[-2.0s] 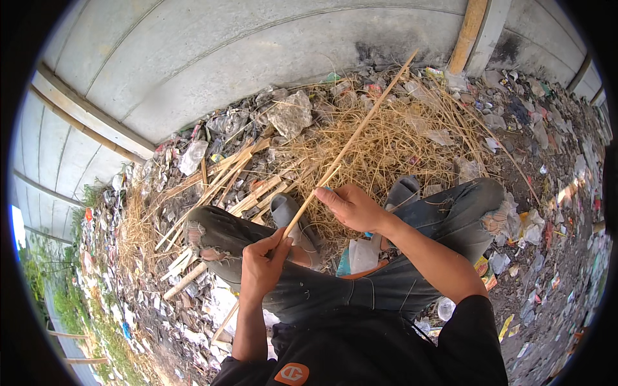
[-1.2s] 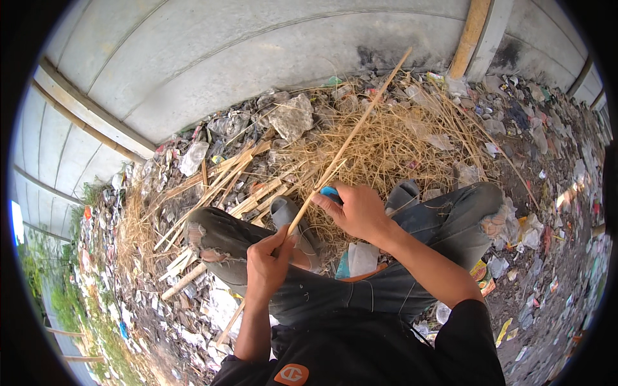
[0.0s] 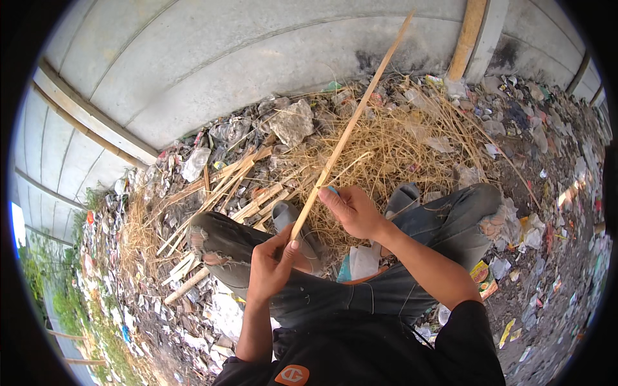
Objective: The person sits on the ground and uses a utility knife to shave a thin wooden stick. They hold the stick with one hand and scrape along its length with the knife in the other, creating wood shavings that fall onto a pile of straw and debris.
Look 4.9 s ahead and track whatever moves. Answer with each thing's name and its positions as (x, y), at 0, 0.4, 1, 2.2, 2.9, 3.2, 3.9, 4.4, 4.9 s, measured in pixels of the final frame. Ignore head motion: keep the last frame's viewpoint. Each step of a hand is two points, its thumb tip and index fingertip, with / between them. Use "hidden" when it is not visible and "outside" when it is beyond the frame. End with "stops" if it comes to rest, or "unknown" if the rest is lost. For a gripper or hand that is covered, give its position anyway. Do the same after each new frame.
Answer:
long thin wooden stick: (336, 154) (342, 157) (340, 138) (305, 134) (149, 154) (246, 211) (365, 187) (357, 148) (319, 149)
blue utility knife: (333, 191) (357, 155) (317, 205) (363, 148) (336, 185) (358, 184) (403, 150) (357, 167) (426, 144)
left hand: (297, 243)/(294, 228) (290, 260)/(286, 241) (294, 244)/(290, 225) (257, 243)/(254, 226) (195, 136)/(205, 128) (324, 178)/(329, 170) (305, 270)/(308, 245) (300, 253)/(295, 233) (281, 241)/(276, 224)
right hand: (322, 191)/(333, 214) (353, 159)/(362, 172) (316, 200)/(327, 204) (359, 147)/(354, 163) (318, 187)/(322, 196) (348, 152)/(338, 170) (397, 119)/(395, 134) (334, 181)/(365, 193) (396, 130)/(398, 145)

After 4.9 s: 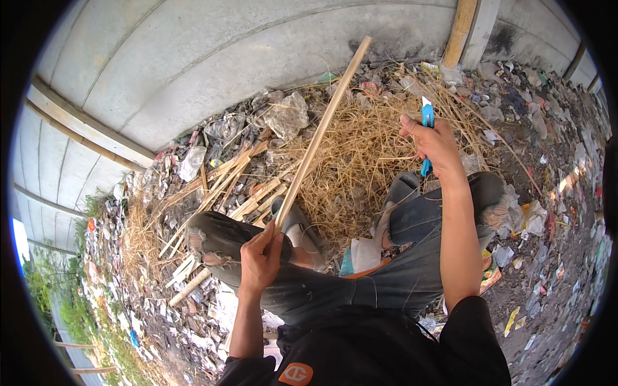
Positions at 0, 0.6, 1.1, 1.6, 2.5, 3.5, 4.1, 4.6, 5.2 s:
long thin wooden stick: (317, 141) (320, 129) (334, 162) (284, 172) (324, 119) (275, 143) (305, 124) (320, 120) (314, 137)
blue utility knife: (427, 133) (309, 211) (367, 129) (430, 69) (314, 200) (369, 83) (303, 190) (307, 203) (328, 144)
left hand: (281, 237)/(275, 219) (294, 221)/(291, 209) (292, 254)/(289, 239) (254, 279)/(256, 267) (301, 211)/(307, 206) (261, 247)/(267, 236) (285, 223)/(294, 216) (293, 225)/(292, 214) (289, 236)/(289, 227)
right hand: (395, 119)/(398, 135) (303, 219)/(320, 210) (362, 128)/(372, 138) (419, 70)/(429, 74) (309, 205)/(336, 203) (365, 88)/(377, 109) (294, 201)/(320, 198) (305, 192)/(328, 185) (319, 152)/(339, 158)

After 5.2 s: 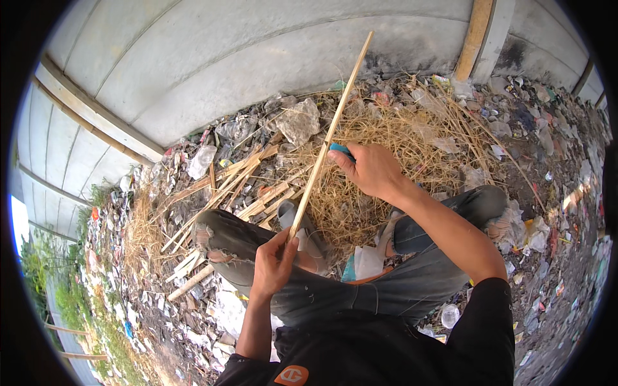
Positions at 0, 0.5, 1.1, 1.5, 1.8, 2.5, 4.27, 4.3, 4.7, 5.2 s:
long thin wooden stick: (327, 143) (327, 161) (298, 146) (331, 133) (329, 129) (329, 133) (296, 143) (297, 143) (317, 138) (312, 135)
blue utility knife: (341, 151) (365, 117) (373, 115) (309, 219) (327, 157) (306, 210) (374, 114) (362, 124) (336, 158) (329, 168)
left hand: (296, 238)/(297, 229) (283, 258)/(284, 247) (271, 247)/(286, 247) (295, 226)/(299, 238) (290, 219)/(296, 223) (291, 224)/(293, 223) (258, 259)/(268, 259) (259, 257)/(270, 257) (265, 253)/(275, 253) (261, 252)/(272, 251)
right hand: (331, 158)/(350, 165) (359, 117)/(374, 137) (367, 116)/(382, 133) (303, 225)/(330, 224) (327, 156)/(347, 164) (301, 217)/(326, 213) (369, 113)/(380, 129) (357, 125)/(372, 137) (328, 168)/(345, 162) (324, 178)/(339, 164)

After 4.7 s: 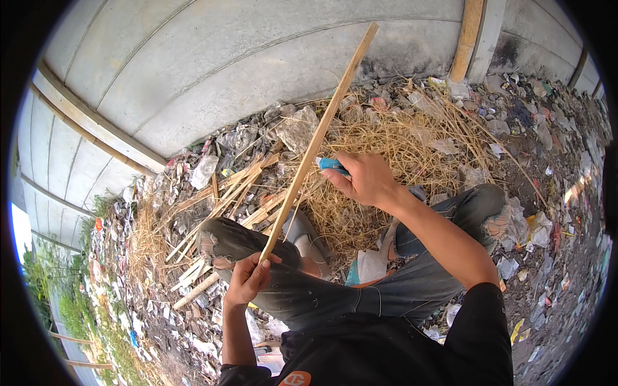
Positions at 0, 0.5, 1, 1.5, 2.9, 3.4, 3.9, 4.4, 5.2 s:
long thin wooden stick: (314, 146) (309, 144) (313, 148) (313, 141) (311, 139) (323, 160) (280, 139) (310, 135) (337, 174)
blue utility knife: (332, 165) (326, 175) (332, 175) (325, 184) (341, 158) (382, 95) (397, 109) (300, 227) (434, 86)
left hand: (267, 260)/(277, 260) (263, 259)/(275, 258) (265, 259)/(275, 257) (264, 260)/(275, 258) (263, 255)/(257, 238) (263, 268)/(259, 251) (253, 253)/(255, 242) (281, 235)/(290, 229) (276, 274)/(282, 263)
right hand: (325, 175)/(342, 168) (321, 185)/(336, 171) (324, 187)/(334, 169) (320, 196)/(329, 176) (333, 164)/(351, 166) (382, 98)/(383, 116) (390, 104)/(403, 128) (295, 232)/(321, 225) (427, 82)/(425, 113)

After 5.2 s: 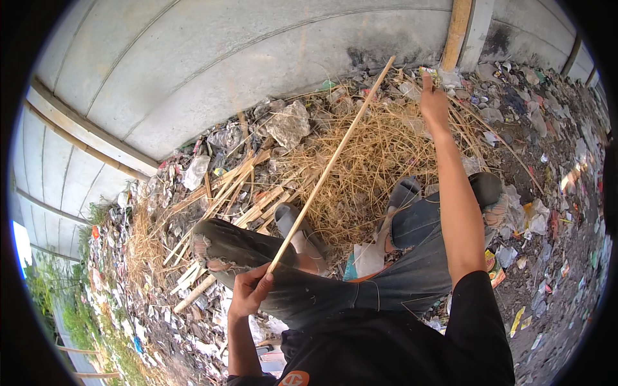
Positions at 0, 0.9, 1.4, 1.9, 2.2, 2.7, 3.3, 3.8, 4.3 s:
long thin wooden stick: (328, 168) (316, 133) (328, 175) (273, 139) (285, 126) (307, 147) (294, 135) (300, 142) (333, 181)
blue utility knife: (425, 75) (334, 128) (399, 94) (364, 131) (299, 189) (321, 152) (319, 162) (296, 210) hidden
left hand: (271, 273)/(277, 261) (290, 233)/(281, 218) (274, 276)/(267, 260) (258, 242)/(247, 228) (279, 219)/(269, 206) (285, 241)/(277, 228) (277, 246)/(266, 232) (276, 249)/(268, 233) (272, 293)/(267, 279)
right hand: (418, 72)/(416, 103) (327, 133)/(348, 144) (392, 83)/(397, 108) (356, 127)/(375, 144) (293, 194)/(312, 194) (317, 152)/(332, 163) (312, 166)/(328, 172) (288, 220)/(310, 208) (395, 92)/(396, 117)

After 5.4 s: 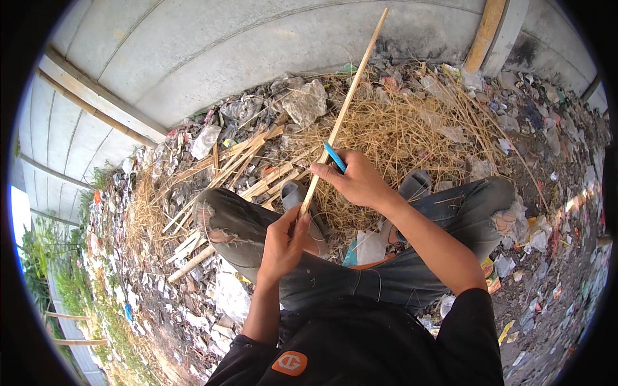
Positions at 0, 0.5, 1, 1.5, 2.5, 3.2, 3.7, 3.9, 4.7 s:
long thin wooden stick: (337, 127) (326, 121) (327, 132) (339, 135) (320, 196) (331, 117) (309, 121) (342, 142) (331, 128)
blue utility knife: (335, 157) (316, 191) (323, 175) (371, 110) (458, 96) (344, 133) (312, 177) (367, 131) (348, 135)
left hand: (307, 216)/(311, 206) (300, 211)/(304, 203) (298, 220)/(299, 213) (294, 222)/(293, 212) (247, 281)/(244, 268) (298, 222)/(288, 203) (284, 219)/(284, 198) (287, 232)/(291, 212) (293, 219)/(293, 198)
right hand: (311, 169)/(330, 179) (305, 198)/(325, 194) (314, 182)/(336, 182) (359, 111)/(375, 128) (449, 83)/(443, 108) (318, 142)/(325, 151) (306, 177)/(329, 182) (344, 131)/(358, 150) (341, 139)/(357, 151)

